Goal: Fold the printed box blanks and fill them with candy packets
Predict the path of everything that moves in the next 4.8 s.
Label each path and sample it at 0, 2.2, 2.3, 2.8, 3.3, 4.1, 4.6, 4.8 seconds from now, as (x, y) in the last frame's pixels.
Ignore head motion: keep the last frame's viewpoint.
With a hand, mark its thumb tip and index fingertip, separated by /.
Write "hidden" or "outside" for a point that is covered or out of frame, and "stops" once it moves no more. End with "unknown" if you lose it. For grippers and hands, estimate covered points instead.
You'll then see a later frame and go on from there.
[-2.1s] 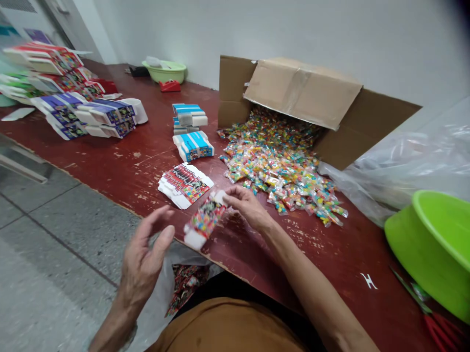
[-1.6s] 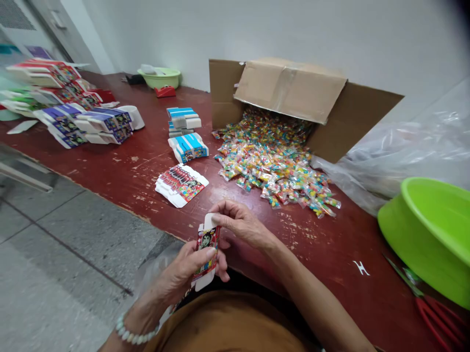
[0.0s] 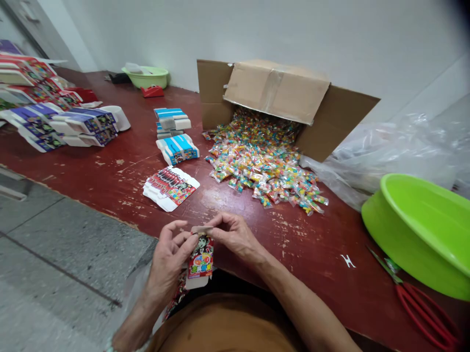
red printed candy box: (200, 257) hidden (182, 286) (203, 258) (205, 263) (199, 270) (192, 271) (189, 274)
clear candy packet: hidden (245, 206) (242, 208) (219, 231) (212, 248) hidden hidden hidden
right hand: (203, 231)/(206, 232) (243, 211)/(242, 200) (240, 213)/(239, 204) (224, 224)/(221, 228) (216, 242)/(214, 247) (201, 248)/(202, 251) (198, 258)/(198, 263) (193, 246)/(194, 249)

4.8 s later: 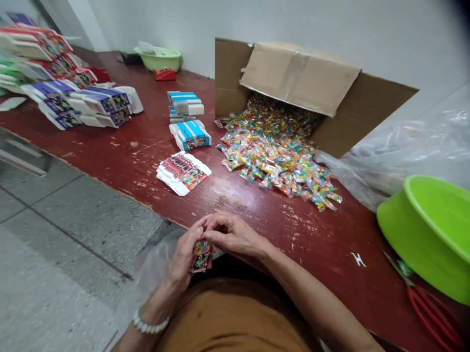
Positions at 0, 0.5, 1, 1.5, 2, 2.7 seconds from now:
red printed candy box: (192, 175) (192, 175) (211, 226) (206, 229) (211, 227) (210, 241)
left hand: (205, 225)/(211, 216) (174, 244)/(172, 233) (211, 229)/(222, 224) (221, 235)/(219, 239) (214, 228)/(190, 209) (209, 221)/(200, 215)
right hand: (206, 229)/(206, 231) (198, 175)/(206, 171) (215, 196)/(216, 196) (212, 215)/(207, 205) (214, 214)/(218, 202) (210, 216)/(213, 218)

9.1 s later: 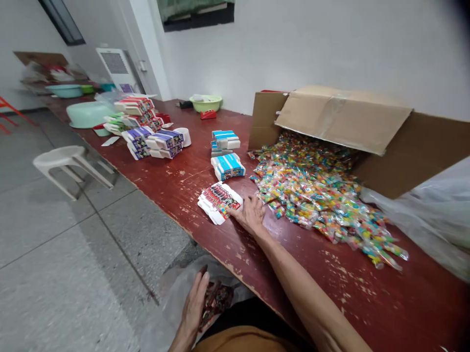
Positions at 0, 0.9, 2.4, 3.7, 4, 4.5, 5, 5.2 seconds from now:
red printed candy box: (228, 204) (238, 280) (240, 269) (230, 268) (229, 276) (245, 303) (214, 341) (224, 311)
left hand: (206, 271)/(209, 268) (240, 280)/(258, 286) (242, 261)/(226, 248) (226, 238)/(240, 235) (231, 243)/(238, 236) (252, 281)/(247, 267) (220, 351)/(221, 334) (240, 318)/(238, 306)
right hand: (230, 208)/(242, 198) (245, 244)/(242, 242) (242, 248)/(239, 242) (237, 248)/(238, 251) (237, 257)/(239, 264) (285, 216)/(292, 205) (290, 222)/(288, 216) (290, 225)/(284, 220)

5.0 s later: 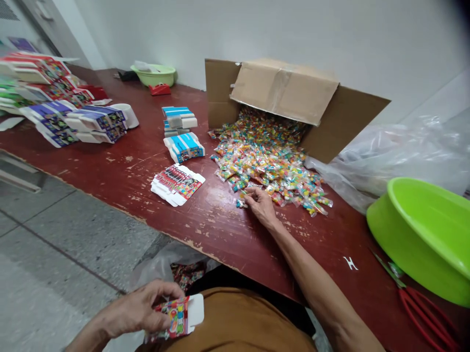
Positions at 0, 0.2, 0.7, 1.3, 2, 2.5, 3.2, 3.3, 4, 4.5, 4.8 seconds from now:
red printed candy box: (175, 318) (182, 289) (198, 258) (196, 264) (191, 268) (175, 280) hidden hidden hidden hidden hidden
red printed candy box: (187, 184) (187, 184) (187, 184) (187, 184) (187, 184) (185, 187) (189, 226) (193, 241) (189, 226) (193, 247) (196, 251)
clear candy packet: (245, 195) (241, 200) (205, 245) hidden hidden hidden hidden hidden hidden hidden hidden
left hand: (173, 324)/(179, 309) (192, 290)/(193, 280) (205, 257)/(207, 243) (202, 243)/(207, 238) (184, 229)/(210, 227) (169, 255)/(170, 246) (175, 224)/(193, 225) (193, 237)/(214, 242) (199, 232)/(193, 225) (192, 231)/(184, 229) (194, 230)/(186, 237)
right hand: (245, 196)/(244, 191) (242, 198)/(238, 195) (209, 236)/(205, 228) (192, 250)/(195, 237) (191, 248)/(195, 255) (196, 197)/(199, 186) (196, 199)/(200, 199) (196, 209)/(197, 207) (191, 222)/(189, 223) (192, 220)/(194, 226) (193, 224)/(197, 216)

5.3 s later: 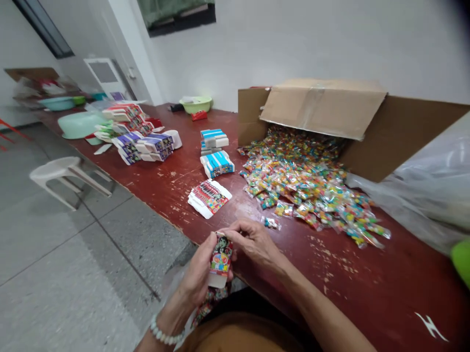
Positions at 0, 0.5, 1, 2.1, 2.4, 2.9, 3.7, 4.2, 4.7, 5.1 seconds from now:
red printed candy box: (220, 259) (223, 257) (230, 257) (247, 258) (241, 253) (235, 256) (232, 256) (226, 259) hidden hidden
clear candy packet: (270, 223) (270, 223) (268, 221) (247, 238) hidden hidden hidden hidden hidden hidden
clear candy packet: (284, 209) (284, 209) (284, 209) (284, 209) (284, 209) (284, 209) (284, 209) (284, 209) (274, 214) hidden
left hand: (220, 230)/(232, 237) (223, 231)/(230, 227) (236, 249)/(226, 239) (251, 263)/(242, 250) (252, 260)/(246, 239) (232, 239)/(240, 237) (230, 226)/(241, 226) (233, 231)/(240, 228) (213, 253)/(209, 240) (214, 209)/(204, 201)
right hand: (222, 235)/(224, 241) (226, 239)/(228, 246) (273, 225)/(270, 216) (240, 223)/(247, 230) (244, 226)/(242, 221) (240, 239)/(235, 232) (231, 240)/(232, 243) (231, 246)/(231, 245) (269, 213)/(267, 210) (267, 218)/(264, 215)

